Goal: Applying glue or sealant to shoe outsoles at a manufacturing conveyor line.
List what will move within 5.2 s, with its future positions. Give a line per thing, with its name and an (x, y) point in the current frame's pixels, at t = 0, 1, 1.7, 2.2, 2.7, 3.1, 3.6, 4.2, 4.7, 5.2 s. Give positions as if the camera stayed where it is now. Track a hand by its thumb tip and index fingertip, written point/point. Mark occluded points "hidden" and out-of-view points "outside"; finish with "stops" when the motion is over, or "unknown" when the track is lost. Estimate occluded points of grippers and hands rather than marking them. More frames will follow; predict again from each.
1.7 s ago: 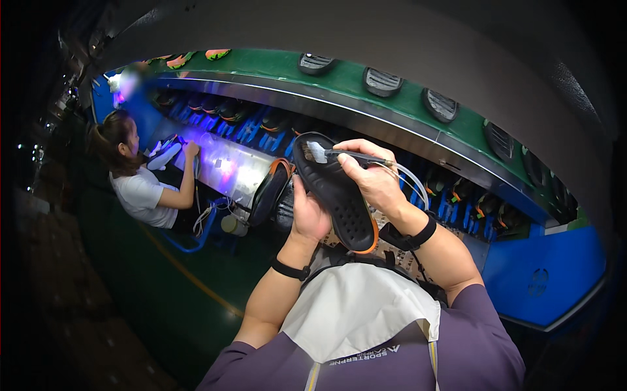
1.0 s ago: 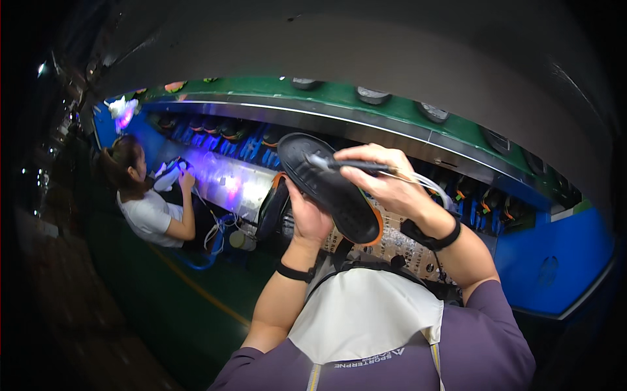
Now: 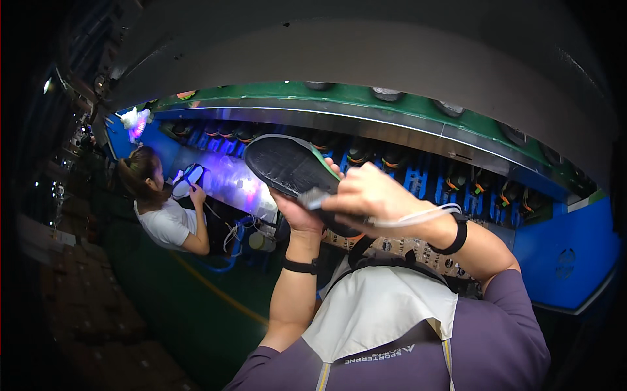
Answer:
glue brush with feed tube: (343, 209) (357, 205) (368, 212) (400, 182) (356, 174) (332, 194) (318, 170) (318, 177) (316, 198) (323, 230)
black outsole with orange heel: (302, 182) (295, 147) (357, 153) (339, 224) (333, 196) (322, 185) (325, 188) (311, 177) (287, 172) (261, 167)
left hand: (265, 180)/(308, 151) (235, 137)/(317, 115) (350, 112)/(365, 143) (312, 206)/(343, 215) (308, 201)/(341, 188) (306, 197)/(329, 183) (304, 193)/(330, 176) (286, 191)/(315, 172) (268, 193)/(298, 170) (239, 186)/(292, 153)
right hand: (341, 222)/(327, 209) (357, 222)/(337, 203) (368, 216)/(349, 209) (396, 187)/(391, 180) (345, 177)/(343, 172) (321, 195)/(317, 183) (310, 173)/(302, 155) (315, 189)/(307, 176) (320, 210)/(302, 192) (329, 245)/(305, 231)

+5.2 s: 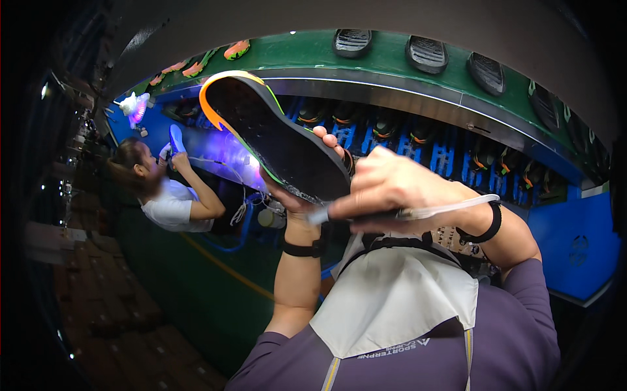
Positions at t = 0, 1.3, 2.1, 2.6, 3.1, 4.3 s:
glue brush with feed tube: (355, 214) (364, 186) (382, 167) (376, 168) (391, 118) (403, 157)
black outsole with orange heel: (277, 142) (288, 114) (358, 123) (348, 131) (344, 136) (292, 140)
left hand: (252, 165)/(313, 125) (251, 141)/(320, 113) (327, 118)/(355, 120) (314, 145)/(346, 132) (328, 165)/(344, 143) (256, 159)/(295, 139)
right hand: (360, 231)/(334, 216) (372, 214)/(351, 193) (385, 182)/(367, 166) (375, 178)/(357, 160) (384, 119)/(378, 108) (400, 160)/(394, 151)

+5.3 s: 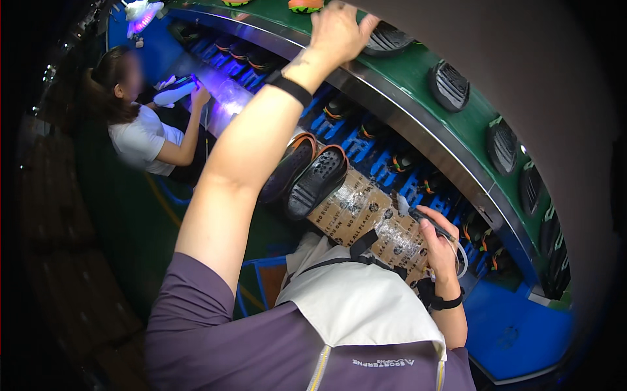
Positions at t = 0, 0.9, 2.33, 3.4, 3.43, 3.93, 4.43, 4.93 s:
glue brush with feed tube: (424, 219) (435, 211) (411, 207) (374, 227) (367, 237) (374, 239) (391, 231) (391, 239)
black outsole with orange heel: (308, 5) (250, 0) stops
black outsole with orange heel: (388, 39) (306, 62) (350, 182) (315, 166) (313, 163) (294, 140) (377, 134) (407, 166)
left hand: (380, 17)/(358, 1) (303, 69)/(298, 59) (309, 160)/(365, 152) (269, 148)/(350, 142) (266, 147)/(349, 143) (225, 127)/(336, 106) (320, 82)/(384, 95) (440, 134)/(411, 163)
right hand: (419, 224)/(417, 212) (436, 213)/(433, 204) (397, 218)/(397, 197) (362, 234)/(361, 222) (356, 245)/(351, 233) (361, 259)/(355, 239) (381, 253)/(369, 230) (386, 241)/(371, 224)

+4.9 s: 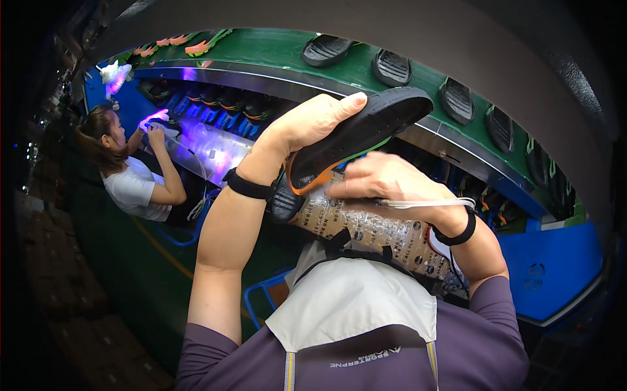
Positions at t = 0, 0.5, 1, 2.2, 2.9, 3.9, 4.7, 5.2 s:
glue brush with feed tube: (355, 199) (374, 179) (384, 183) (357, 162) (334, 158) (325, 196) (335, 227) (340, 221)
black outsole with orange heel: (357, 137) (307, 144) (335, 200) (340, 171) (323, 166) (302, 149) (280, 128) (317, 122)
left hand: (364, 95)/(359, 133) (270, 124)/(310, 118) (311, 198)/(339, 207) (310, 183)/(344, 175) (295, 177)/(333, 160) (285, 173)/(313, 160) (247, 147)/(309, 134) (261, 125)/(325, 132)
right hand: (352, 203)/(331, 190) (375, 189)/(366, 176) (377, 184)/(374, 180) (346, 162)/(350, 150) (326, 160)/(324, 138) (320, 208)/(307, 192) (338, 243)/(318, 229) (345, 234)/(328, 221)

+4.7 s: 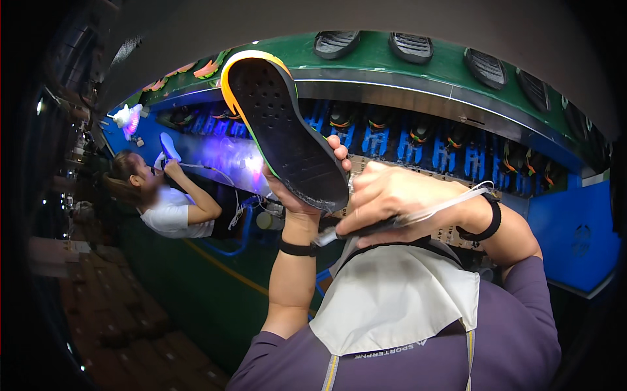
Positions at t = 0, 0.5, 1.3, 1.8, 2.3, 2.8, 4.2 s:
glue brush with feed tube: (361, 229) (365, 221) (363, 216) (366, 201) (384, 104) (364, 120) (438, 140)
black outsole with orange heel: (287, 132) (320, 118) (325, 129) (327, 158) (347, 170) (343, 176) (262, 117)
left hand: (259, 159)/(319, 131) (264, 135)/(335, 125) (286, 136)/(339, 135) (288, 179)/(334, 163) (305, 198)/(338, 187) (297, 206)/(332, 193) (226, 125)/(283, 95)
right hand: (368, 245)/(341, 234) (373, 234)/(352, 223) (365, 233)/(348, 220) (382, 220)/(363, 204) (375, 135)/(371, 91) (348, 198)/(349, 106) (435, 187)/(439, 130)

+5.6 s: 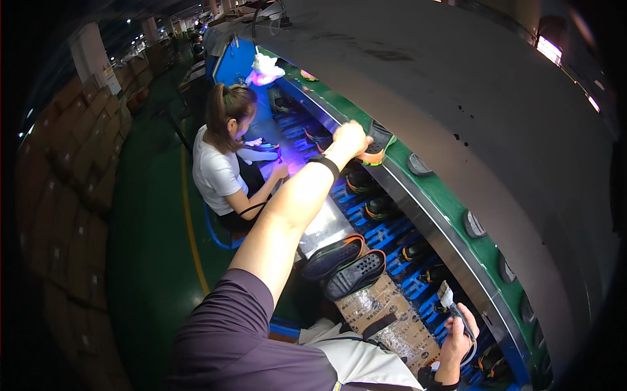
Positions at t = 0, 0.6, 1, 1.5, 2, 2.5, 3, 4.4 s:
glue brush with feed tube: (455, 311) (452, 308) (427, 285) (423, 284) (445, 274) (422, 289) (405, 312) (422, 317)
black outsole with orange heel: (376, 144) (361, 230) (387, 277) (403, 288) (405, 288) (398, 280) (389, 248) (438, 262)
left hand: (370, 140)/(353, 131) (362, 227)/(369, 220) (358, 250)/(395, 254) (380, 259)/(410, 259) (382, 258)/(413, 256) (373, 250)/(406, 254) (363, 226)/(412, 236) (447, 222)/(457, 241)
right hand: (457, 318)/(459, 305) (459, 311)/(456, 304) (423, 289)/(423, 278) (416, 285)/(420, 271) (437, 278)/(443, 264) (418, 296)/(420, 281) (397, 321)/(398, 307) (413, 320)/(411, 305)

